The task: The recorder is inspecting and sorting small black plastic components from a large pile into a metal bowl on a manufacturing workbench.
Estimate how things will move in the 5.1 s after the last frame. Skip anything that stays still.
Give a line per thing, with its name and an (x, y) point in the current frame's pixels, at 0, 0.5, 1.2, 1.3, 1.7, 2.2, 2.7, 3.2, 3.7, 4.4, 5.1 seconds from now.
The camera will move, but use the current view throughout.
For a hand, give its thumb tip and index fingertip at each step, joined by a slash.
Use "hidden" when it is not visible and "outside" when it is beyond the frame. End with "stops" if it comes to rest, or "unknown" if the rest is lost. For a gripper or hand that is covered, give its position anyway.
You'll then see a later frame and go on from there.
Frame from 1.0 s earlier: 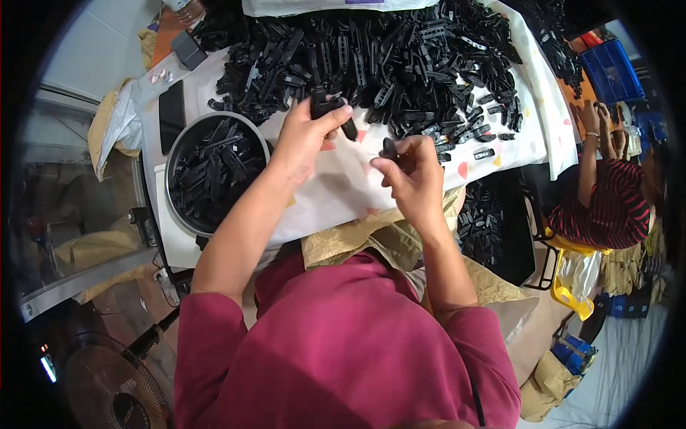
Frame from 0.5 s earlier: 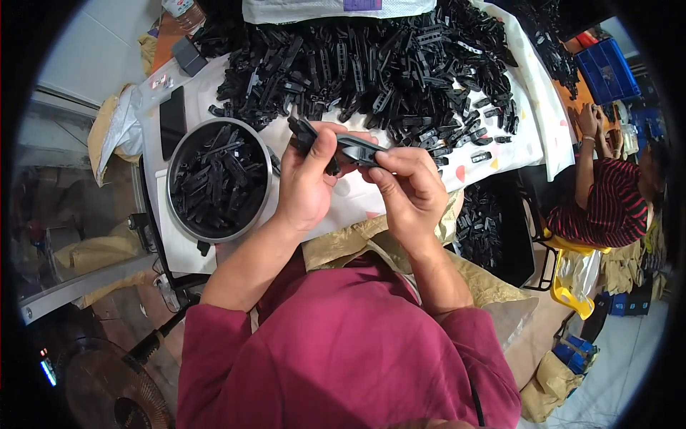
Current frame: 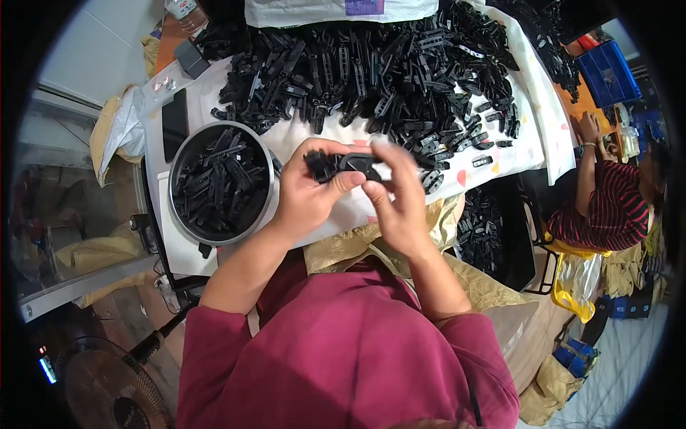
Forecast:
bunch of long black plastic parts: (330, 165) (364, 70) (352, 80) (350, 85) (330, 133) (310, 168) hidden hidden hidden hidden hidden
short black plastic clip piece: hidden hidden (380, 165) (383, 161) (373, 145) (351, 172) hidden hidden hidden hidden hidden
long black plastic clip base: hidden hidden hidden hidden hidden hidden (280, 169) (311, 152) (348, 133) (357, 160) (366, 168)
short black plastic clip piece: hidden hidden hidden hidden hidden hidden (378, 153) (378, 152) (395, 149) (372, 179) (370, 183)
left hand: (362, 181)/(347, 153) (374, 74)/(355, 64) (350, 86)/(339, 81) (342, 87)/(333, 81) (352, 143)/(348, 123) (334, 184)/(337, 153) (233, 162)/(207, 126) (279, 165)/(280, 164) (346, 131)/(347, 114) (338, 174)/(358, 144) (331, 186)/(362, 154)
right hand: (365, 184)/(377, 154) (416, 177)/(435, 164) (392, 170)/(388, 161) (386, 169)/(389, 157) (384, 156)/(390, 141) (353, 186)/(375, 158) (389, 169)/(396, 152) (386, 161)/(380, 147) (386, 151)/(389, 129) (391, 181)/(388, 170) (386, 193)/(392, 176)

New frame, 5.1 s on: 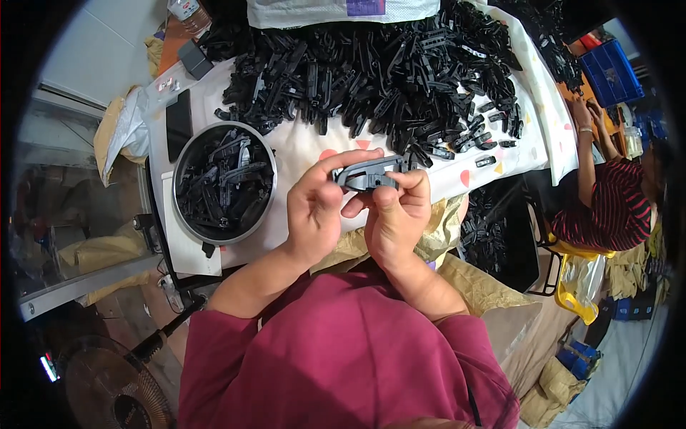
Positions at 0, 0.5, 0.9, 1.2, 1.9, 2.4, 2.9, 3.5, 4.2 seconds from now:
round metal bowl: (224, 183) (224, 183) (224, 183) (228, 182) (283, 169) (479, 242) (427, 269) (477, 263) (244, 188)
tan woven sack: (359, 249) (359, 249) (359, 249) (359, 249) (359, 249) (389, 255) (377, 250) stops
long black plastic clip base: (367, 167) (353, 185) (272, 185) hidden hidden hidden hidden hidden hidden
short black plastic clip piece: (371, 182) (357, 193) (275, 187) hidden hidden hidden hidden hidden hidden
left hand: (332, 186)/(363, 154) (349, 212)/(354, 168) (279, 190)/(263, 155) (205, 184)/(185, 164) (194, 244)/(192, 230) (404, 215)/(407, 213) (397, 209)/(403, 205) (398, 216)/(396, 199) (216, 170)/(203, 141)
right hand: (387, 192)/(394, 175) (357, 211)/(380, 176) (322, 227)/(323, 184) (288, 171)/(290, 148) (350, 181)/(343, 155) (504, 288)/(509, 269) (463, 276)/(464, 266) (519, 251)/(517, 231) (392, 165)/(404, 147)

